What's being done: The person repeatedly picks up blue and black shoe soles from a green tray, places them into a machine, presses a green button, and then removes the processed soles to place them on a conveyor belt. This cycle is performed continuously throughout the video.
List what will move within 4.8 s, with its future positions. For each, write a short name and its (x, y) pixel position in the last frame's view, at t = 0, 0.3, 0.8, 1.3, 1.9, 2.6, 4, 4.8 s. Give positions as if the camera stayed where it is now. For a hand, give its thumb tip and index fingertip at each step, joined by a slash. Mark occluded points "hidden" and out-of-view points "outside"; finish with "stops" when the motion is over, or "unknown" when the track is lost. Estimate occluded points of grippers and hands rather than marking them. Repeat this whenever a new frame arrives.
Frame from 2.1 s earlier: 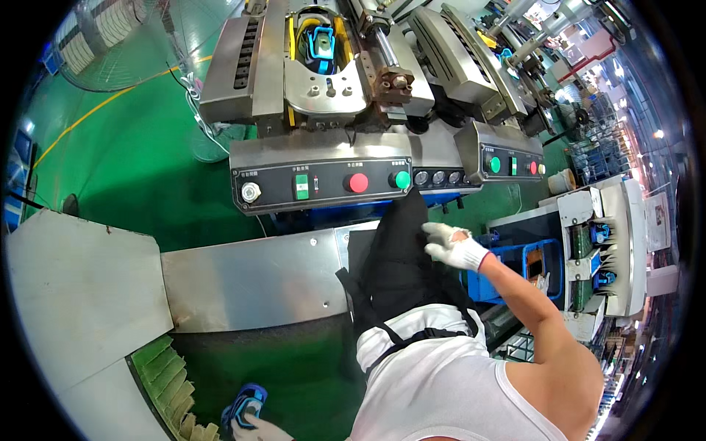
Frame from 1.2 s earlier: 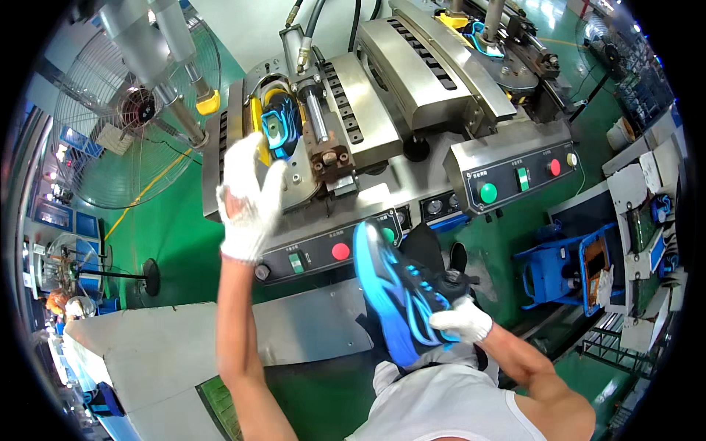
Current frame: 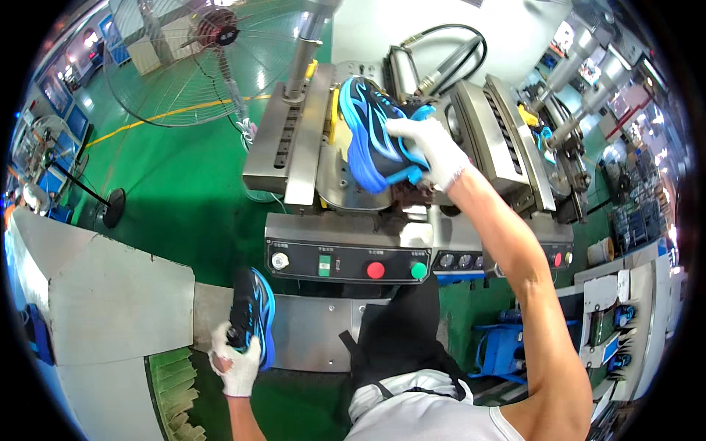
blue and black sneaker: (253, 318) (267, 328) (272, 328) (287, 338) (545, 361) (600, 383) hidden (615, 369)
blue and black sneaker: (381, 135) (368, 125) (363, 127) (379, 88) stops
blue and black sneaker: hidden hidden hidden hidden hidden hidden (187, 412) (204, 398)
left hand: (254, 342)/(233, 327) (276, 356)/(253, 342) (283, 341)/(255, 333) (275, 337)/(273, 332) (524, 350)/(533, 346) (458, 369)/(466, 356) (167, 402)/(163, 406) (192, 401)/(187, 403)
right hand: (392, 130)/(388, 130) (367, 119)/(375, 113) (350, 121)/(367, 115) (380, 291)/(390, 252) (479, 378)/(516, 356) (594, 384)/(589, 392) (499, 320)/(505, 309) (486, 324)/(495, 308)

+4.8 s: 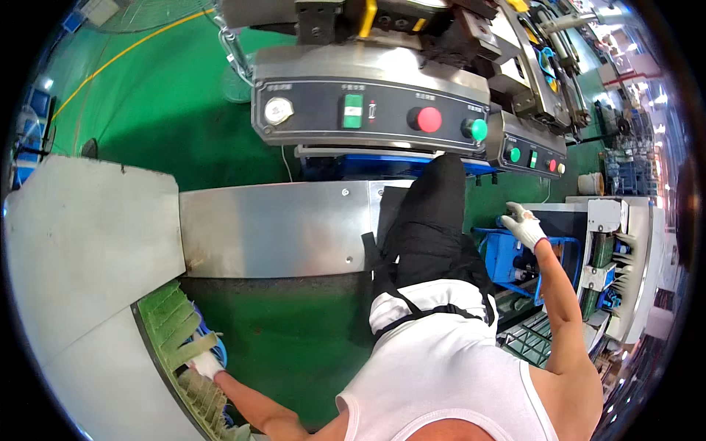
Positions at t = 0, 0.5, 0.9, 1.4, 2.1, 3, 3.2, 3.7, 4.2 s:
blue and black sneaker: (547, 64) (547, 64) (547, 64) (547, 64) (529, 48) (453, 214) (449, 217) (448, 221) (458, 227)
blue and black sneaker: (210, 342) (305, 315) (372, 254) (507, 222) (522, 229) (525, 55) stops
left hand: (199, 350)/(194, 354) (309, 314)/(298, 317) (390, 266)/(394, 232) (551, 88)/(563, 69) (538, 26)/(535, 17) (459, 238)/(471, 227) (459, 242)/(469, 229) (458, 241)/(471, 225) (467, 220)/(477, 209)
right hand: (501, 213)/(506, 198) (453, 239)/(449, 209) (387, 267)/(378, 223) (517, 251)/(505, 233) (536, 256)/(518, 246) (530, 52)/(536, 57) (516, 52)/(524, 57) (532, 107)/(549, 88) (492, 207)/(511, 178)

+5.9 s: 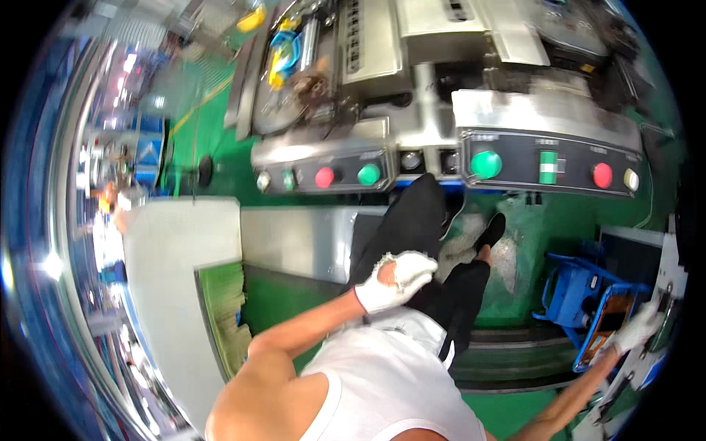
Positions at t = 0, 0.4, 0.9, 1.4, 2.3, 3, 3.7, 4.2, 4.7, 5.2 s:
blue and black sneaker: (285, 53) (285, 53) (285, 53) (285, 53) (285, 53) (285, 53) (307, 50) (246, 37) (263, 229) (281, 234)
blue and black sneaker: hidden (238, 344) (249, 361) (263, 358) (265, 349) (241, 269) (397, 220) (429, 225) (254, 59) (325, 40)
left hand: (426, 279)/(431, 267) (293, 273)/(291, 274) (270, 340)/(266, 341) (251, 358)/(250, 366) (252, 356)/(253, 359) (282, 273)/(278, 269) (313, 33)/(284, 24) (237, 38)/(222, 33) (263, 240)/(251, 231) (287, 258)/(273, 244)

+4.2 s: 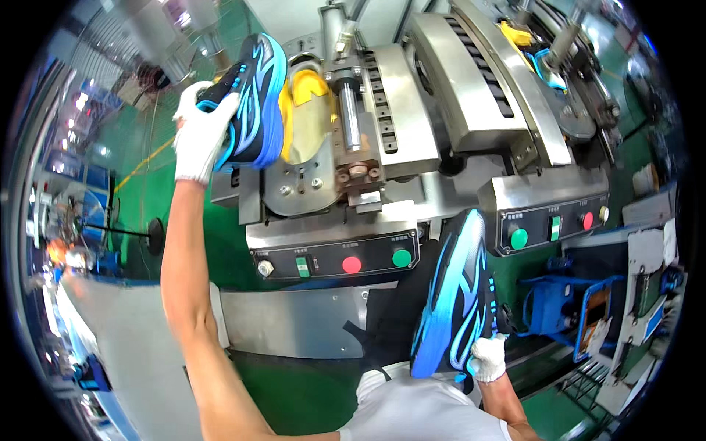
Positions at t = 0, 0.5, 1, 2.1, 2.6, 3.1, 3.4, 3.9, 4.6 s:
blue and black sneaker: (245, 101) (263, 328) (276, 328) (295, 331) (501, 340) hidden (645, 360) (651, 350) (651, 350)
blue and black sneaker: (458, 298) (276, 144) (315, 113) (290, 97) stops
blue and black sneaker: hidden hidden hidden hidden hidden hidden hidden (293, 422) (236, 395)
left hand: (235, 102)/(211, 91) (263, 340)/(246, 332) (287, 351)/(269, 340) (282, 326)/(275, 317) (497, 343)/(505, 337) (539, 394)/(560, 385) (470, 357)/(479, 343) (430, 333)/(429, 320) (233, 398)/(226, 399)
right hand: (464, 346)/(469, 330) (303, 129)/(304, 124) (312, 102)/(322, 97) (362, 285)/(356, 246) (452, 378)/(500, 335) (599, 403)/(603, 397) (637, 361)/(632, 369) (602, 337)/(610, 340) (522, 287)/(531, 266)

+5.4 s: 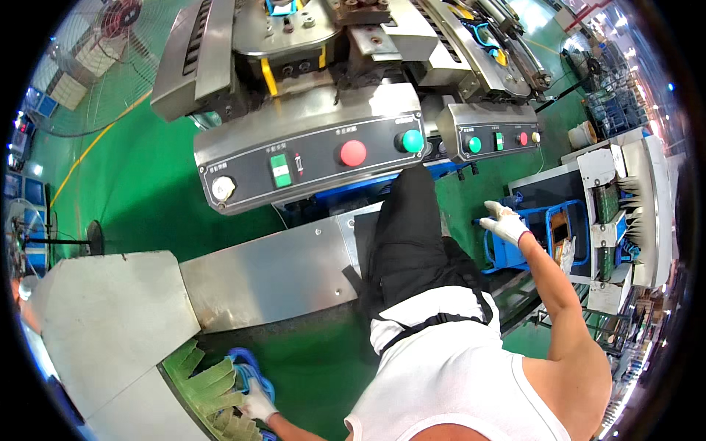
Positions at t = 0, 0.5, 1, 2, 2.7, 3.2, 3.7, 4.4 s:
blue and black sneaker: (485, 36) (485, 36) (485, 36) (481, 31) (437, 228) (424, 226) (428, 230) (471, 218)
blue and black sneaker: (249, 377) (293, 348) (478, 234) (512, 223) (529, 40) (475, 42) (481, 36) (481, 36)
left hand: (252, 381)/(236, 391) (302, 361)/(272, 356) (444, 261)/(448, 227) (481, 5)/(479, 0) (439, 241)/(455, 232) (426, 256)/(445, 240) (434, 254)/(447, 247) (498, 216)/(508, 208)
right hand: (484, 224)/(491, 204) (416, 262)/(401, 227) (436, 264)/(431, 223) (518, 250)/(506, 249) (532, 49)/(532, 63) (463, 36)/(476, 38) (480, 57)/(492, 41) (487, 275)/(512, 232)

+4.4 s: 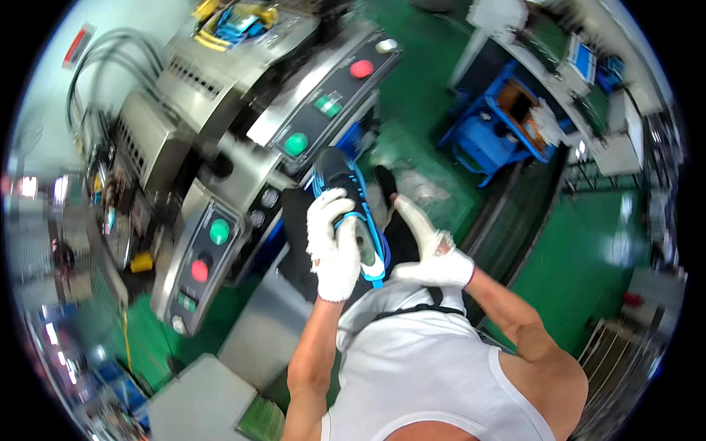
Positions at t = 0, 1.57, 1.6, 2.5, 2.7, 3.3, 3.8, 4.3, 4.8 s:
blue and black sneaker: (351, 215) (552, 31) (552, 31) (552, 31) (552, 31) (552, 31) hidden hidden hidden
blue and black sneaker: (101, 205) (101, 205) (101, 205) (101, 205) (101, 205) (101, 205) (101, 205) (134, 211) (117, 215)
blue and black sneaker: hidden outside outside (374, 440) (375, 439) (282, 410) (169, 388) (216, 246) (283, 226)
left hand: (344, 220)/(347, 206) (303, 302)/(299, 301) (301, 314)/(298, 313) outside outside (327, 387)/(317, 395) (276, 344)/(268, 342) (131, 209)/(112, 215) (108, 213)/(92, 220)
right hand: (392, 268)/(402, 199) (410, 145)/(414, 127) (401, 152)/(404, 132) (381, 134)/(378, 112) (385, 138)/(380, 117) (318, 255)/(294, 237) (287, 353)/(271, 340) (326, 265)/(315, 215) (379, 238)/(355, 235)

